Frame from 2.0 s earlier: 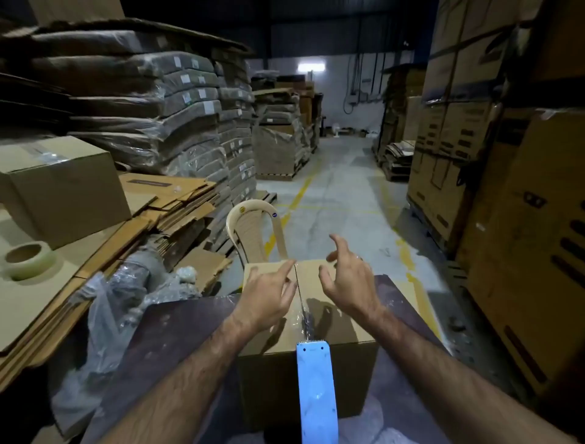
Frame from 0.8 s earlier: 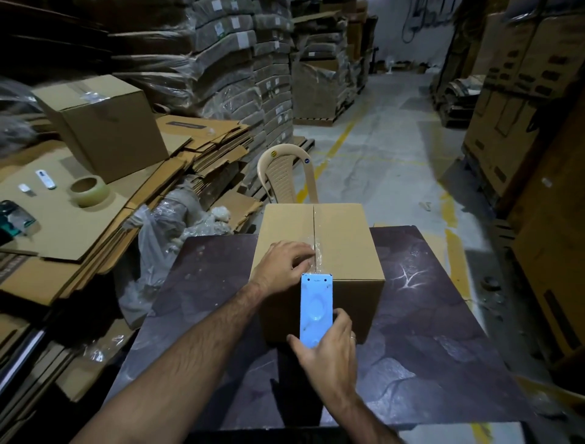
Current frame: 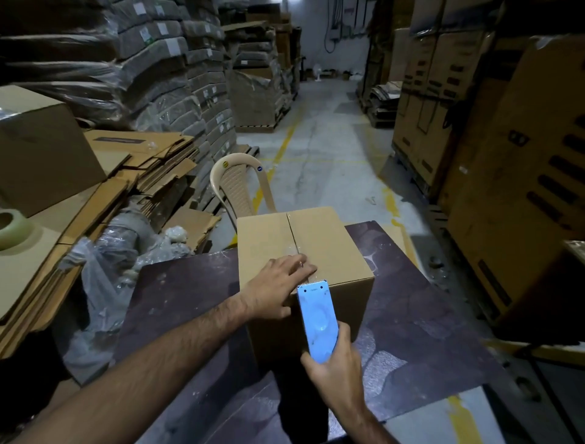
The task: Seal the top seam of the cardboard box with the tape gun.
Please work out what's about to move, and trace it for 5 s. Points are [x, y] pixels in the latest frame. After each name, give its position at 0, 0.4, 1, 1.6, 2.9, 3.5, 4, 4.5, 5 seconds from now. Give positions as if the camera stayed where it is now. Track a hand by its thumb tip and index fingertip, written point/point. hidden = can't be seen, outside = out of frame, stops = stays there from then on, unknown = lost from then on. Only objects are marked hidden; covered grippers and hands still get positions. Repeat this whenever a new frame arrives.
blue tape gun with clear tape roll: [319, 324] [319, 325] [325, 355] [329, 384] [315, 343] [332, 376] [364, 350] [393, 343] [401, 346]
left hand: [293, 305]/[313, 263] [291, 306]/[310, 256] [298, 307]/[311, 255] [296, 313]/[309, 256] [307, 280]/[308, 254] [301, 271]/[302, 249] [304, 294]/[300, 254] [372, 351]/[387, 336] [393, 348]/[400, 363]
right hand: [303, 353]/[329, 331] [302, 355]/[327, 333] [307, 386]/[333, 355] [312, 417]/[344, 365] [296, 314]/[311, 307] [318, 354]/[331, 348] [356, 352]/[373, 335] [383, 363]/[404, 338] [394, 359]/[392, 348]

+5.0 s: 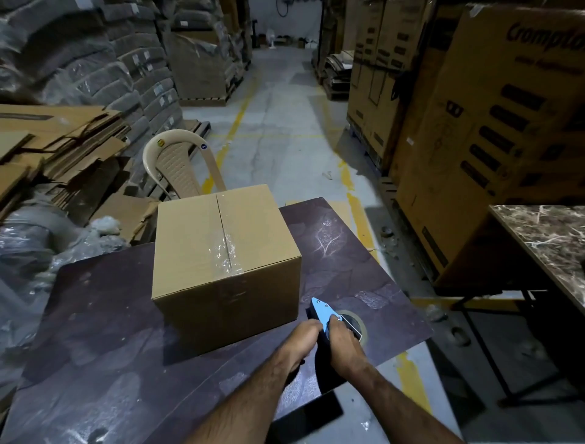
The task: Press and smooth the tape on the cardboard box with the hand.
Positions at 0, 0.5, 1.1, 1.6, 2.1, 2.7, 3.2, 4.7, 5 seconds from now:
blue tape gun with clear tape roll: [336, 323] [317, 341] stops
left hand: [326, 328]/[332, 342] [268, 286]/[275, 275] [211, 255]/[212, 237] [214, 259]/[218, 242] [213, 260]/[218, 243] [206, 270]/[218, 265] [204, 274]/[221, 265] [218, 255]/[216, 233] [218, 253]/[217, 236]
right hand: [332, 335]/[331, 325] [304, 273]/[297, 265] [225, 255]/[224, 239] [229, 257]/[228, 249] [228, 256]/[229, 246] [233, 262]/[242, 266] [234, 265]/[231, 267] [229, 250]/[227, 236] [230, 249]/[226, 240]

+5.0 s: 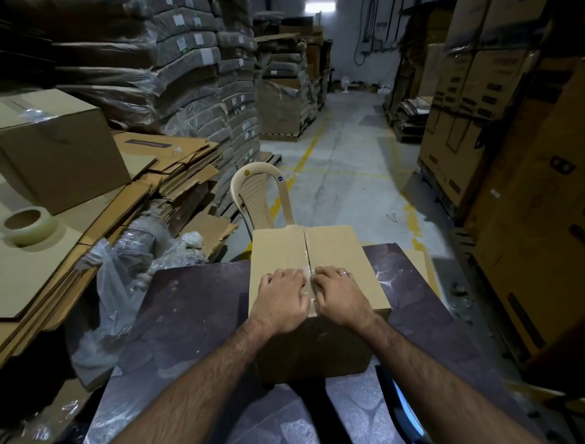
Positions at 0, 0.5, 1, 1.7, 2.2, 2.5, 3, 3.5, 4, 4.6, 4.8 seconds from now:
left hand: [307, 290]/[306, 272] [304, 294]/[307, 293] [313, 321]/[310, 291] [308, 333]/[309, 286] [298, 355]/[297, 305] [298, 331]/[309, 287] [300, 341]/[302, 297] [307, 336]/[300, 298] [304, 341]/[299, 298] [308, 320]/[303, 297] [306, 317]/[304, 299]
right hand: [317, 288]/[312, 277] [317, 295]/[309, 288] [319, 318]/[324, 304] [325, 338]/[336, 302] [328, 341]/[340, 304] [313, 338]/[340, 308] [317, 333]/[337, 306] [322, 325]/[335, 302] [316, 332]/[337, 303] [323, 314]/[339, 308] [322, 313]/[338, 309]

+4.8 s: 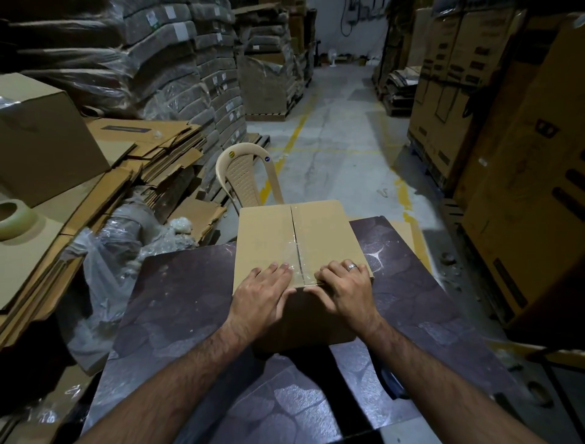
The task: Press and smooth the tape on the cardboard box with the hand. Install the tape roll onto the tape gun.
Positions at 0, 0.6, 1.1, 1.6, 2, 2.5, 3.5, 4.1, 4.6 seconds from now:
blue tape gun with clear tape roll: [392, 375] [392, 375] [392, 375] [392, 375] [392, 375] [392, 375] [422, 360] [466, 335] [455, 276]
left hand: [289, 289]/[287, 273] [299, 300]/[287, 253] [297, 297]/[283, 251] [298, 297]/[284, 251] [294, 292]/[294, 259] [347, 315]/[354, 298] [395, 366]/[392, 365] [426, 342]/[401, 327] [383, 290]/[352, 270]
right hand: [305, 284]/[321, 279] [320, 310]/[310, 274] [305, 292]/[288, 252] [311, 294]/[289, 259] [319, 287]/[306, 279] [384, 280]/[379, 271] [429, 370]/[427, 369] [456, 339]/[458, 317] [403, 254]/[400, 223]

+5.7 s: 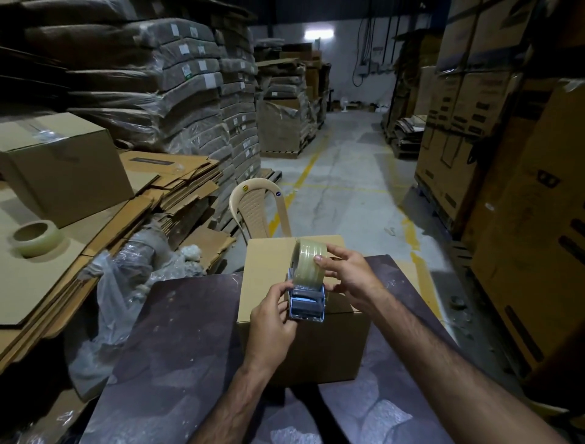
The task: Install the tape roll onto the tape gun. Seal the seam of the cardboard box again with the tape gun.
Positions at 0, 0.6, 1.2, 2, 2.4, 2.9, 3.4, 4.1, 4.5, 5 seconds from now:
blue tape gun with clear tape roll: [308, 279] [303, 283] [303, 283] [301, 286] [302, 285] [304, 285] [305, 289] [304, 286] [309, 289] [308, 296]
left hand: [293, 319]/[295, 283] [289, 313]/[288, 286] [294, 234]/[292, 231] [320, 243]/[313, 249] [325, 248]/[313, 242] [323, 244]/[313, 250] [331, 254]/[311, 241] [324, 245]/[309, 245] [327, 235]/[306, 241] [326, 254]/[314, 241]
right hand: [312, 258]/[316, 244] [304, 267]/[309, 245] [308, 270]/[312, 252] [304, 315]/[305, 297] [307, 314]/[307, 307] [314, 316]/[310, 315] [311, 319]/[308, 318] [312, 323]/[312, 327] [317, 328]/[316, 331] [311, 327]/[309, 327]

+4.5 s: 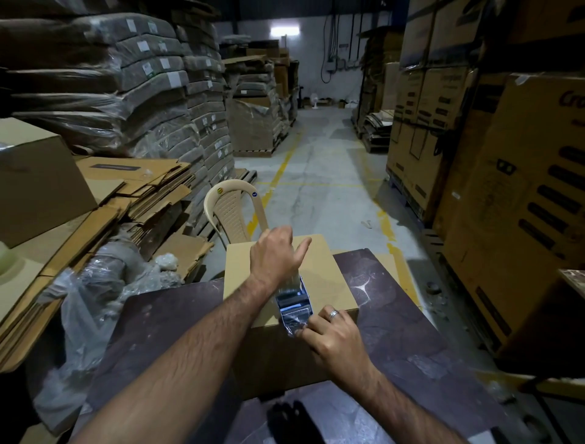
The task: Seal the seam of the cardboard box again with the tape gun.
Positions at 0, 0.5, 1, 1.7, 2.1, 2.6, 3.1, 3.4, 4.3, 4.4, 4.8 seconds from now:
left hand: [307, 236]/[286, 243] [308, 255]/[294, 243] [303, 254]/[293, 246] [305, 247]/[286, 246] [301, 237]/[289, 237] [274, 382]/[280, 359] [288, 378]/[284, 361] [289, 370]/[286, 360] [291, 367]/[288, 364] stops
right hand: [304, 332]/[303, 335] [298, 332]/[295, 332] [291, 333]/[293, 342] [303, 354]/[300, 358] [311, 353]/[300, 356] [314, 367]/[300, 358] [319, 372]/[298, 359] [320, 373]/[298, 359] [325, 351]/[310, 329] [325, 358]/[309, 338] [313, 361]/[304, 349]

